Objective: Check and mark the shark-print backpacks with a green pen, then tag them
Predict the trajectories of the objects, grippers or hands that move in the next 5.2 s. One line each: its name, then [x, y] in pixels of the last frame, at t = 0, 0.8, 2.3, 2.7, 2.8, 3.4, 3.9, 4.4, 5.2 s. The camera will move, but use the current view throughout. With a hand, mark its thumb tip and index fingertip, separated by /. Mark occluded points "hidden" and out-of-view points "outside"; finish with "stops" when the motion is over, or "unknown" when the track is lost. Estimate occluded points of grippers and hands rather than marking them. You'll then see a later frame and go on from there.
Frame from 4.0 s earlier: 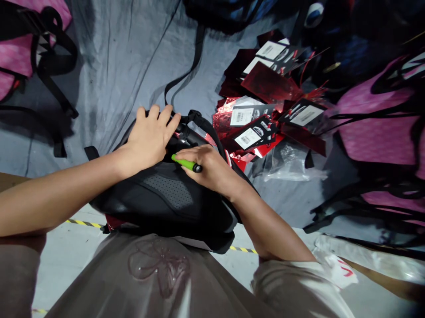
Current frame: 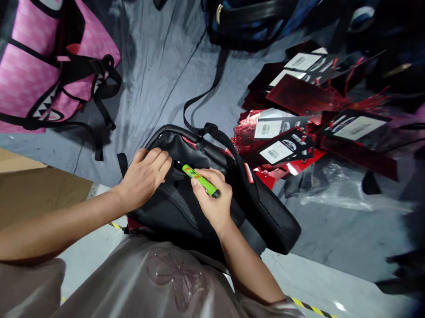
green pen: [201, 181] [201, 184] hidden [378, 205] [352, 210] outside [231, 233] [199, 118] [159, 134]
black and white shark backpack: [203, 199] [202, 199] [168, 175] [165, 175] [165, 174] [171, 185] [171, 185] [179, 178] [174, 183]
small black and pink label: hidden hidden hidden hidden hidden [409, 254] [182, 196] [177, 113] hidden
left hand: [166, 174]/[170, 162] [162, 171]/[170, 167] [159, 143]/[147, 129] [159, 141]/[148, 129] [159, 141]/[148, 130] [192, 169]/[192, 153] [178, 213]/[167, 196] [148, 148]/[147, 129] [138, 144]/[127, 129]

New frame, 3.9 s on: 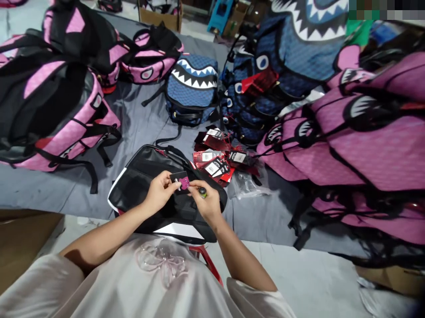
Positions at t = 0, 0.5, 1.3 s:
green pen: [202, 192] [178, 154] [154, 164]
small black and pink label: [181, 181] [167, 152] hidden
left hand: [182, 184]/[173, 184] [149, 173]/[148, 161] [141, 171]/[132, 163]
right hand: [188, 187]/[187, 185] [171, 153]/[169, 152] [158, 166]/[154, 168]

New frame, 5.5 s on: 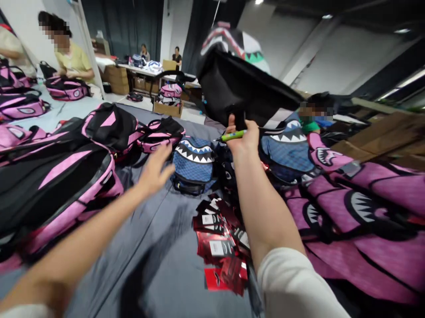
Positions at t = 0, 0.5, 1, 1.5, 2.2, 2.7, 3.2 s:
green pen: hidden [204, 142] [217, 142] [264, 175] [275, 161] [290, 162] [280, 147]
blue checkered shark backpack: [194, 163] [194, 163] [194, 163] [194, 161] [194, 177] [197, 177] [206, 176]
blue checkered shark backpack: [288, 152] [288, 152] [288, 152] [275, 135] [278, 135] [279, 134] [288, 133]
left hand: [146, 232]/[140, 217] [153, 217]/[155, 202] [151, 219]/[152, 205] [190, 187]/[194, 175] [188, 203]/[193, 199] [189, 206]/[195, 198] [176, 230]/[176, 222]

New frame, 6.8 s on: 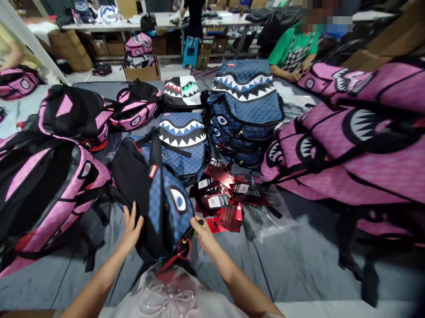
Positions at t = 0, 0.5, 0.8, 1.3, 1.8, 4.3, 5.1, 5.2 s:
green pen: [197, 226] outside [183, 172] [193, 154] hidden [233, 268] [202, 294] [198, 286]
blue checkered shark backpack: [156, 196] [83, 185] [162, 75] [186, 132] [188, 125] [189, 159] stops
blue checkered shark backpack: [246, 99] [246, 99] [246, 99] [246, 99] [259, 94] [136, 259] [161, 257] [169, 254]
left hand: [137, 208]/[130, 199] [121, 245]/[118, 218] unknown
right hand: [189, 217]/[188, 223] outside/[66, 311] [134, 179]/[124, 158] [182, 157]/[176, 149] [253, 142]/[250, 138] [199, 256]/[201, 259] [198, 292]/[199, 278] [198, 282]/[192, 261]

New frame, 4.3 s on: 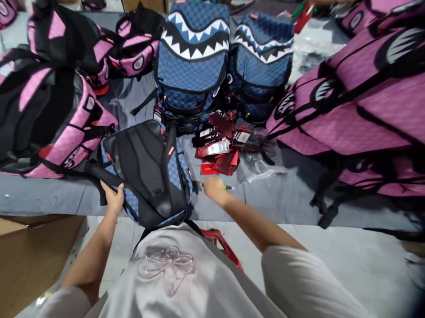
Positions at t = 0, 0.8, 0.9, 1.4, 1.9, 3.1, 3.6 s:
green pen: [226, 187] [197, 208] [196, 202] [190, 201] [185, 199] [200, 162] [199, 163]
blue checkered shark backpack: [146, 173] [168, 170] [173, 168] [189, 158] [186, 156] [180, 152] [181, 152]
right hand: [199, 181]/[199, 183] [195, 206]/[196, 200] [195, 200]/[192, 188] [190, 192]/[182, 185] [188, 196]/[182, 188] [190, 163]/[195, 166] [190, 166]/[195, 167]

